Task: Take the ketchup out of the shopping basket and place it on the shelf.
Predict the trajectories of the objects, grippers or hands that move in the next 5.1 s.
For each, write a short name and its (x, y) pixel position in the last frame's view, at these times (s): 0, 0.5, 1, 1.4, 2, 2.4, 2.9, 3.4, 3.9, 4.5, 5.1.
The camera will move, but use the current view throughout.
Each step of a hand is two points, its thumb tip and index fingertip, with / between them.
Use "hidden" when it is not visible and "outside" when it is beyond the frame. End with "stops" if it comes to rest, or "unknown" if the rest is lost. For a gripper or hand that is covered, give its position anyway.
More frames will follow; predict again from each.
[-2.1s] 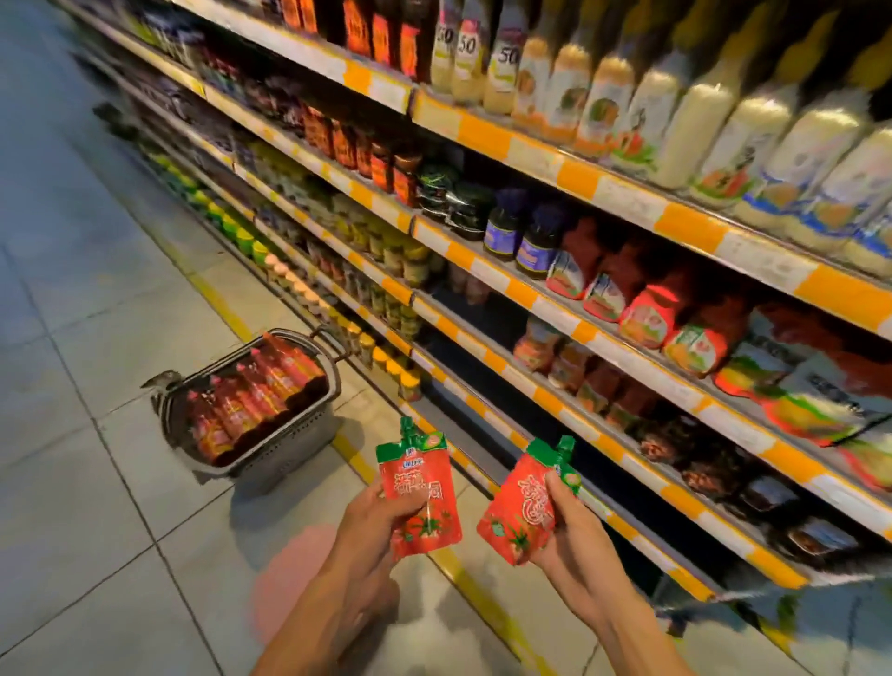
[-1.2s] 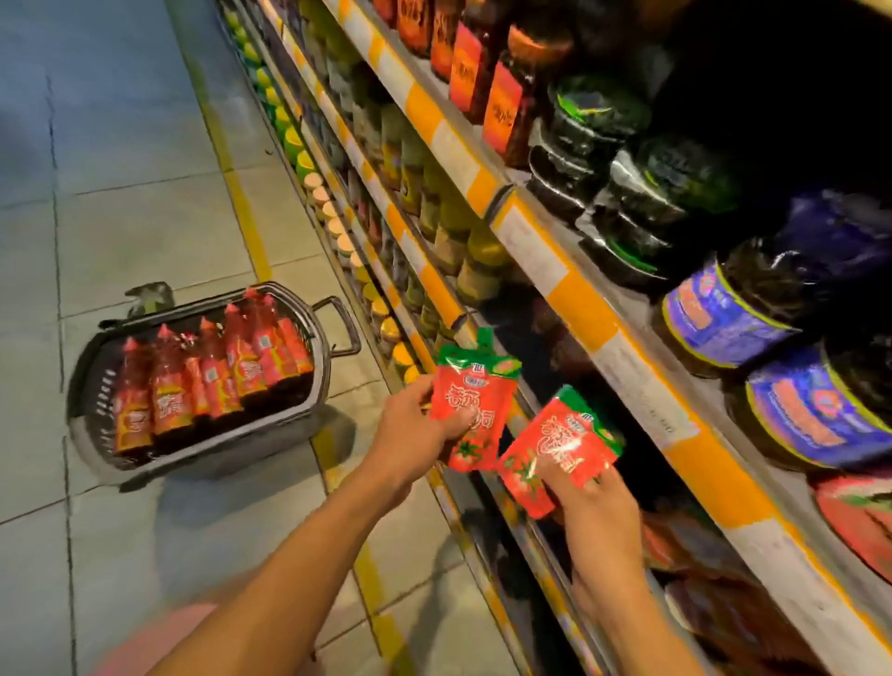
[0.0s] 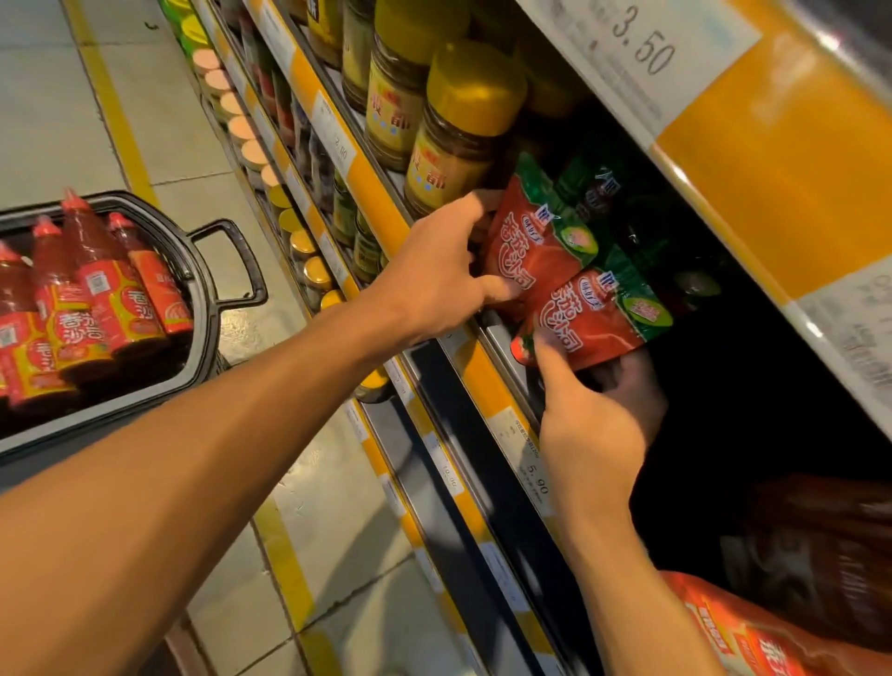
red ketchup pouch with green top: (530, 248) (523, 237) (512, 243) (512, 243) (512, 243) hidden hidden hidden hidden hidden hidden
red ketchup pouch with green top: (596, 312) (582, 307) (573, 323) (573, 323) (573, 323) hidden hidden hidden hidden hidden hidden
left hand: (519, 285)/(514, 204) (500, 269)/(481, 243) (473, 274)/(451, 211) outside/(362, 591) unknown
right hand: (537, 331)/(585, 317) (536, 327)/(583, 319) (547, 373)/(591, 364) outside unknown

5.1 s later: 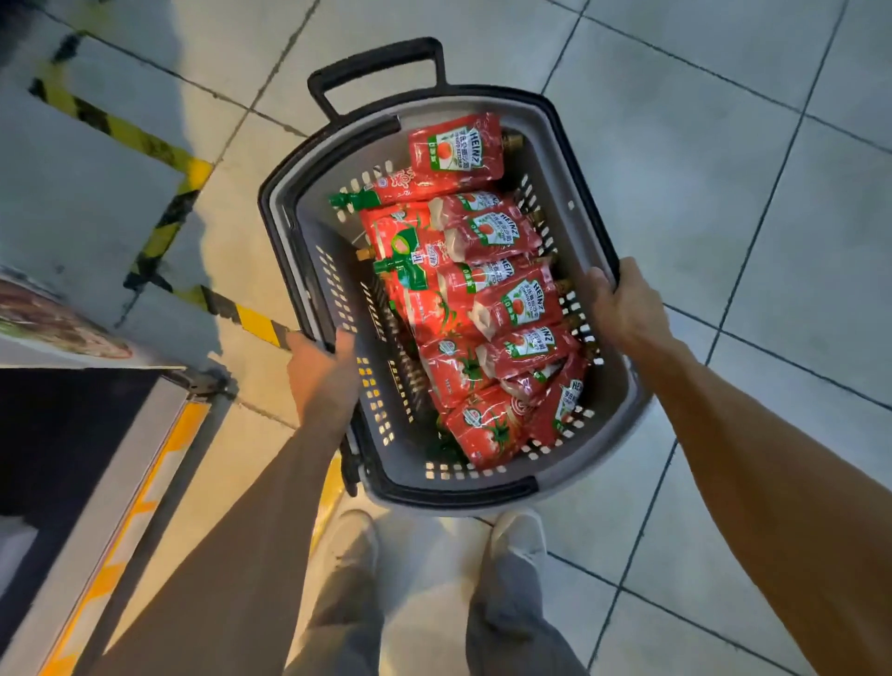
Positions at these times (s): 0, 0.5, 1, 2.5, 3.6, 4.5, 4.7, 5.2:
gray shopping basket of ketchup pouches: (457, 300) (454, 388) (459, 464) (472, 630) (472, 675) outside stops
red Heinz ketchup pouch: (492, 234) (492, 234) (492, 234) (492, 234) (492, 234) (492, 234) (492, 234) (526, 336)
red Heinz ketchup pouch: (517, 304) (517, 304) (517, 304) (517, 304) (517, 304) (517, 304) (517, 304) (539, 582)
left hand: (336, 329)/(316, 345) (329, 394)/(304, 398) (337, 461)/(313, 471) (342, 604)/(309, 583) outside/(316, 639) outside (514, 675)/(500, 597) (500, 581)/(488, 587)
right hand: (597, 267)/(610, 281) (605, 389)/(618, 394) (617, 461)/(640, 445) (634, 570)/(652, 547) (639, 595)/(661, 579) outside outside/(589, 654) (505, 597)/(570, 578)

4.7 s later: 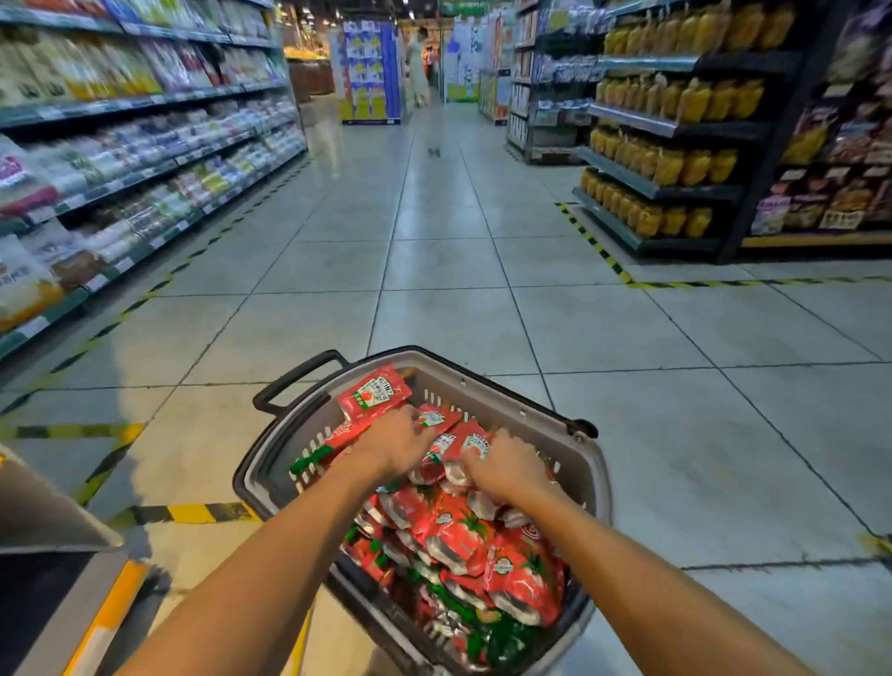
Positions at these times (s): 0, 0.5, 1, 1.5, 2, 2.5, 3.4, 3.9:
red Heinz ketchup pouch: (433, 420) (429, 438) (413, 429) (161, 469) outside hidden hidden hidden
red Heinz ketchup pouch: (471, 449) (462, 460) (467, 429) (275, 435) outside hidden hidden hidden
left hand: (435, 425)/(415, 413) (425, 438)/(416, 437) (406, 441)/(400, 420) (54, 498)/(61, 474) unknown
right hand: (461, 445)/(496, 438) (437, 453)/(484, 447) (446, 435)/(459, 419) (183, 451)/(183, 440) unknown

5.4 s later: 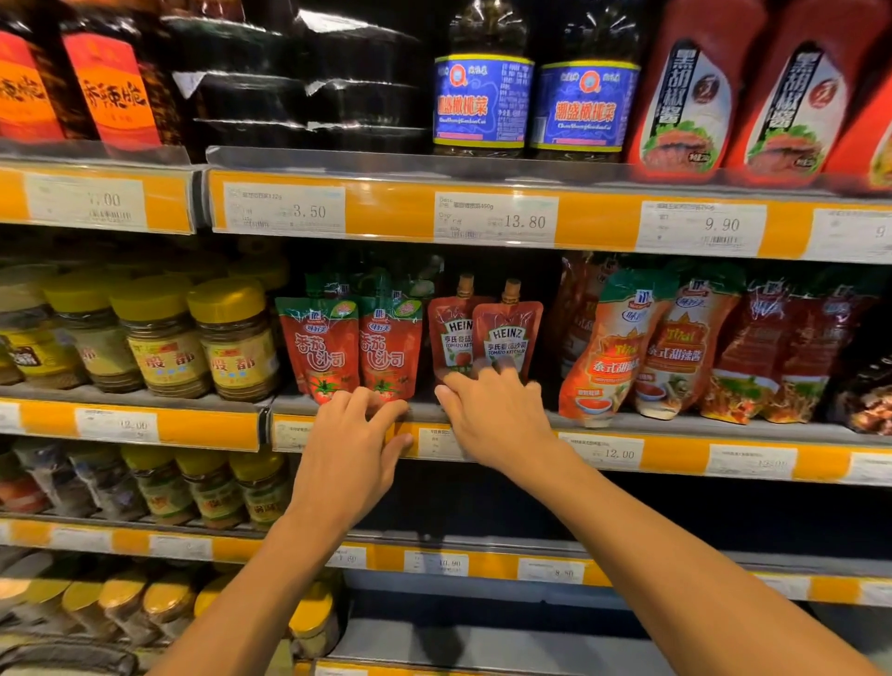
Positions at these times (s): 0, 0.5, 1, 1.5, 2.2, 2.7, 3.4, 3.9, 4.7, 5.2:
red Heinz ketchup pouch: (457, 336) (464, 308) (465, 295) stops
red Heinz ketchup pouch: (506, 340) (507, 311) (507, 298) stops
red Heinz ketchup pouch: hidden hidden hidden hidden hidden hidden hidden hidden outside (884, 488)
left hand: (407, 438)/(400, 410) (407, 436)/(398, 409) (407, 436)/(399, 411) (408, 437)/(402, 410) (735, 632)/(709, 592) outside unknown
right hand: (445, 385)/(449, 378) (446, 357)/(452, 340) (444, 349)/(457, 327) (451, 348)/(460, 333) outside outside unknown

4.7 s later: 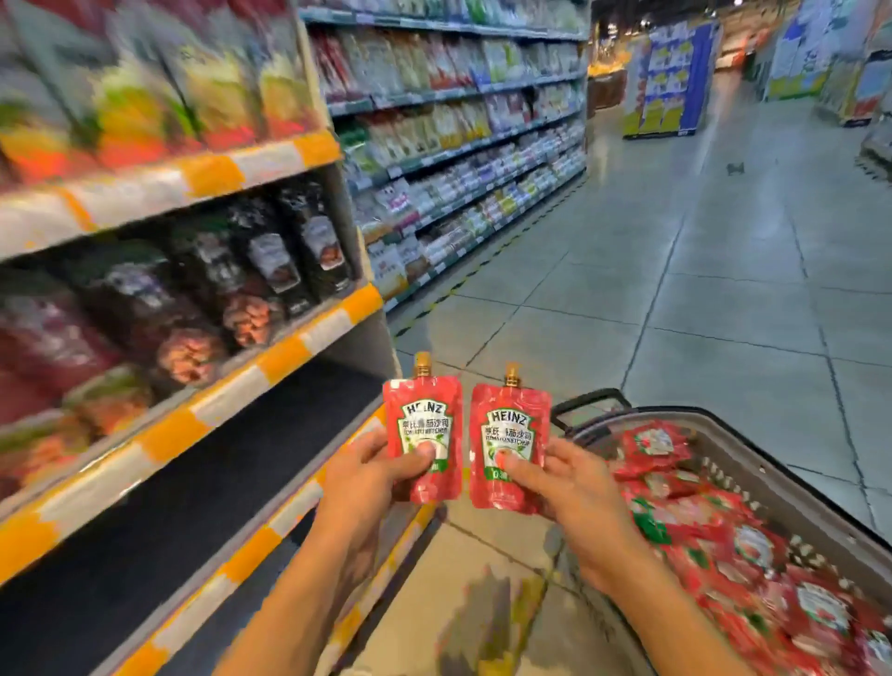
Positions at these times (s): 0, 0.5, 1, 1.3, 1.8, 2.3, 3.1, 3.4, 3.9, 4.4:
red Heinz ketchup pouch: (424, 436) outside hidden hidden outside outside hidden outside outside outside
red Heinz ketchup pouch: (509, 446) outside outside outside outside outside outside outside outside outside
left hand: (436, 456)/(429, 433) outside outside outside outside outside outside outside outside outside
right hand: (502, 464)/(505, 445) outside outside outside outside outside outside outside outside outside

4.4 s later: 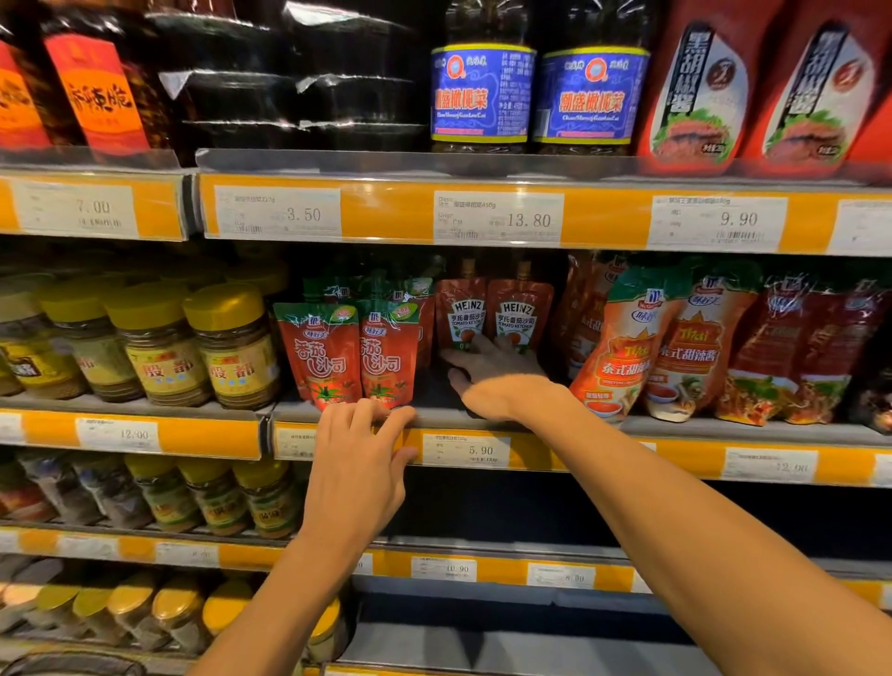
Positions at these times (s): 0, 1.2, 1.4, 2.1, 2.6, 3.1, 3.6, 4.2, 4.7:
red Heinz ketchup pouch: hidden hidden hidden hidden hidden hidden hidden outside (448, 381)
red Heinz ketchup pouch: hidden hidden hidden hidden hidden hidden hidden outside (556, 407)
left hand: (410, 451)/(403, 415) outside unknown
right hand: (452, 369)/(443, 352) outside unknown

